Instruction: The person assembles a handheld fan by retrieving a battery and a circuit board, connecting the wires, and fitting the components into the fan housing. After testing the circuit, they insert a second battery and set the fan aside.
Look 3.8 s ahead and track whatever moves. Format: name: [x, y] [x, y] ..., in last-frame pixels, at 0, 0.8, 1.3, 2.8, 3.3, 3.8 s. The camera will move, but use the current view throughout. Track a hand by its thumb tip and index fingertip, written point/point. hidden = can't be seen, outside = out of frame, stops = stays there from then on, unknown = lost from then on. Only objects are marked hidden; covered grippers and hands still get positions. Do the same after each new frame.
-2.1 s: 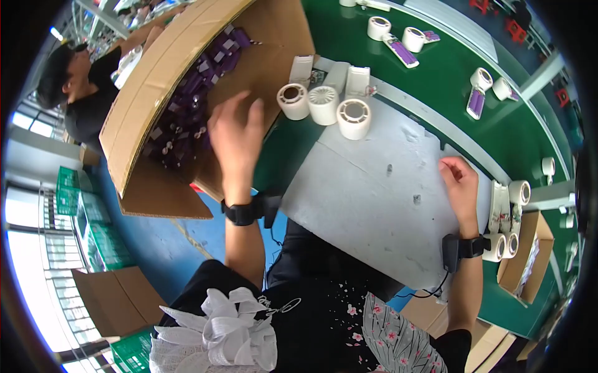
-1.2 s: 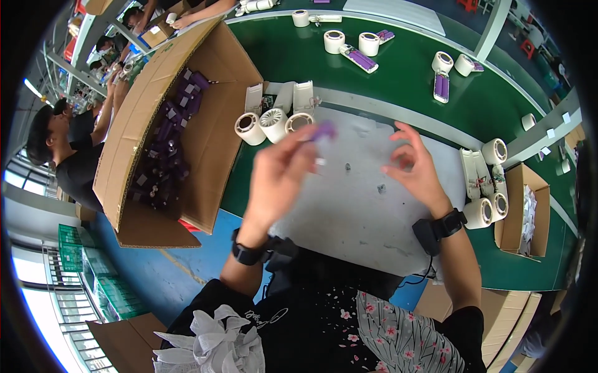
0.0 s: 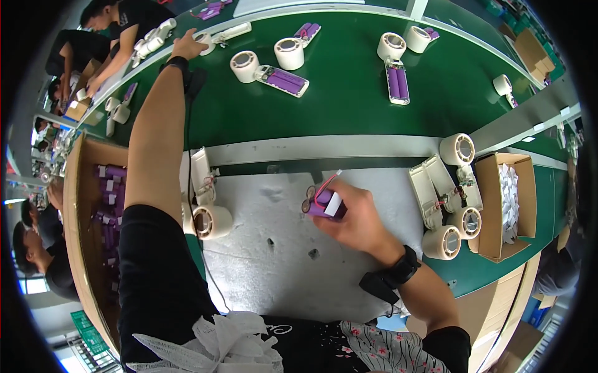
purple battery pack: [323, 203] [362, 164] [346, 194] [356, 231] [349, 236] [357, 232]
white handheld fan housing: [218, 38] [283, 70] [324, 222] [334, 212] [333, 214] [327, 223]
small green circuit board: hidden [240, 84] [305, 234] [321, 219] [322, 230] [318, 221]
left hand: [202, 45]/[194, 28] [226, 67]/[263, 29] [310, 213]/[322, 185] [319, 231]/[326, 218] [308, 225]/[320, 223] [318, 235]/[324, 224]
right hand: [315, 216]/[318, 194] [336, 172]/[334, 163] [321, 213]/[326, 180] [336, 230]/[337, 223] [334, 236]/[330, 227] [327, 237]/[335, 223]

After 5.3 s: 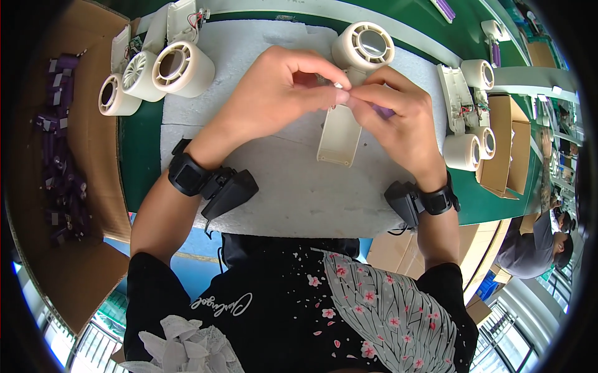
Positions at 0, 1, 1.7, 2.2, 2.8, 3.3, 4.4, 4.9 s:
small green circuit board: hidden [336, 76] [344, 80] [353, 84] [355, 80] stops
left hand: [339, 97]/[345, 85] [327, 100]/[337, 72] [325, 94]/[354, 67] [328, 92]/[350, 70] [331, 91]/[342, 71] [328, 89]/[341, 72] [336, 96]/[348, 72] [334, 96]/[346, 68]

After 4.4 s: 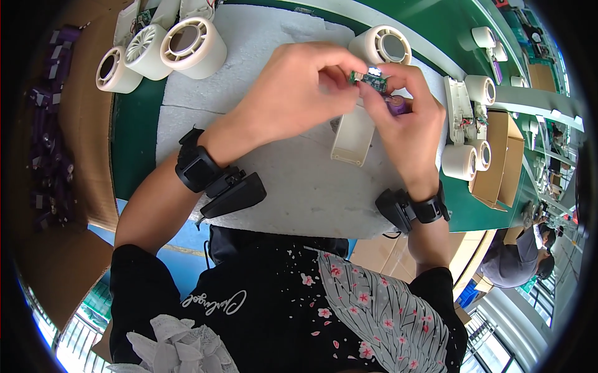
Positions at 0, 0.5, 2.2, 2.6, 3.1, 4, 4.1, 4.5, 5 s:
purple battery pack: [398, 105] [398, 109] [385, 147] stops
white handheld fan housing: [364, 93] [360, 94] [362, 93] [363, 94] [362, 94] [361, 95] [360, 95] [360, 95] [353, 85]
small green circuit board: [370, 80] [367, 80] [370, 86] [370, 87] [364, 89] [363, 91] [363, 95] [359, 98] [355, 88]
left hand: [349, 95]/[363, 73] [345, 95]/[362, 68] [350, 101]/[339, 96] [346, 98]/[341, 90] [344, 101]/[358, 80] [351, 92]/[365, 83] [346, 92]/[364, 87] [341, 94]/[362, 91] [331, 98]/[358, 86]
right hand: [364, 88]/[379, 66] [369, 88]/[382, 71] [378, 93]/[382, 75] [376, 96]/[382, 82] [373, 97]/[375, 77] [369, 101]/[374, 86] [371, 96]/[376, 83] [367, 101]/[372, 98] [359, 107]/[366, 91]

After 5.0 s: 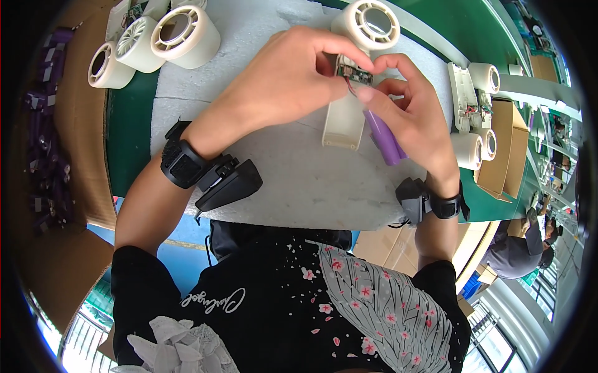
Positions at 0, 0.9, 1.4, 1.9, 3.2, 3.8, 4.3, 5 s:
purple battery pack: [385, 136] [386, 85] [383, 87] [381, 88] [382, 88] [385, 88] [385, 88] [382, 105]
white handheld fan housing: [353, 71] [342, 51] [342, 50] [342, 51] [342, 49] [343, 52] [340, 50] [338, 49]
small green circuit board: [355, 74] [343, 50] [343, 50] [343, 51] [342, 53] [343, 55] [340, 53] [337, 51]
left hand: [330, 84]/[359, 72] [324, 61]/[346, 43] [324, 61]/[348, 44] [324, 61]/[349, 45] [328, 64]/[350, 49] [326, 63]/[348, 50] [326, 65]/[348, 49] [322, 63]/[346, 46]
right hand: [360, 94]/[367, 77] [395, 96]/[391, 78] [396, 96]/[395, 85] [396, 96]/[395, 86] [399, 95]/[399, 90] [440, 74]/[440, 78] [377, 90]/[379, 50] [374, 111]/[374, 86]

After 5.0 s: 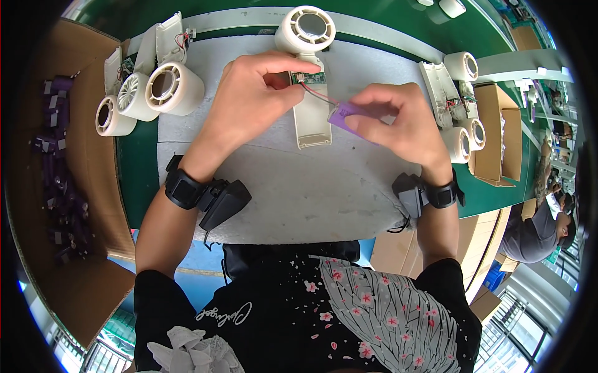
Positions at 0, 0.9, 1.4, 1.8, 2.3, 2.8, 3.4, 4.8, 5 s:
purple battery pack: [357, 120] [364, 110] [330, 126] [316, 121] [313, 116] [310, 116] [298, 116] [304, 117] outside
white handheld fan housing: [308, 76] [302, 82] [292, 87] [288, 90] [278, 88] [280, 89] [270, 94] [288, 67] outside
small green circuit board: [308, 77] [315, 79] [321, 79] [320, 80] [319, 80] [321, 78] [312, 78] hidden hidden
left hand: [297, 91]/[316, 71] [312, 92]/[321, 69] [305, 86]/[317, 70] [303, 81]/[323, 66] [296, 87]/[323, 72] [300, 81]/[318, 69] [313, 110]/[324, 71] [328, 101]/[337, 71] [317, 72]/[324, 52]
right hand: [352, 127]/[349, 103] [381, 152]/[343, 73] [349, 164]/[326, 91] [336, 151]/[321, 93] [341, 147]/[326, 106] [336, 144]/[328, 106] [331, 138]/[331, 103] [343, 124]/[339, 75] [341, 37]/[348, 10]

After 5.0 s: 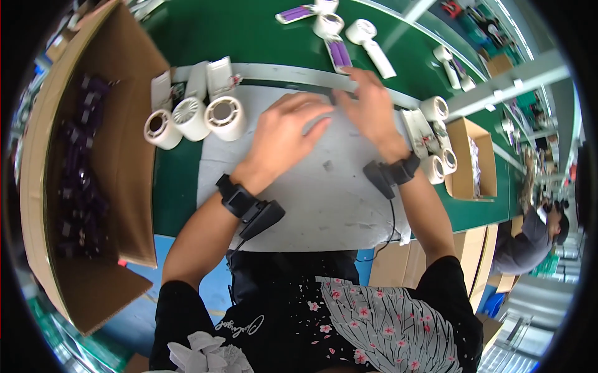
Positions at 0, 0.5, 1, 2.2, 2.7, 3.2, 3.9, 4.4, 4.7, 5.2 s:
purple battery pack: [338, 54] [422, 75] stops
white handheld fan housing: [334, 41] [415, 62] stops
white handheld fan housing: [223, 100] [223, 100] [224, 92] [313, 121] [313, 122] [311, 121] [309, 127] [322, 147] [321, 131] [335, 123]
purple battery pack: hidden hidden hidden hidden [123, 103] [95, 125] [166, 141] [359, 123] [341, 124] [344, 138]
left hand: [324, 121]/[330, 107] [299, 110]/[310, 101] [236, 129]/[239, 105] [61, 113]/[65, 123] [77, 93]/[82, 88] [63, 109]/[66, 103] [137, 88]/[143, 82] [370, 120]/[365, 98] [322, 157]/[313, 130] [324, 150]/[322, 131]
right hand: [338, 95]/[344, 73] [335, 119]/[332, 111] [341, 113]/[338, 108] [334, 130]/[327, 114] [330, 132]/[325, 117] [329, 133]/[324, 117] [327, 135]/[325, 119] [332, 127]/[344, 103] [326, 131]/[337, 122] [331, 138]/[335, 127]

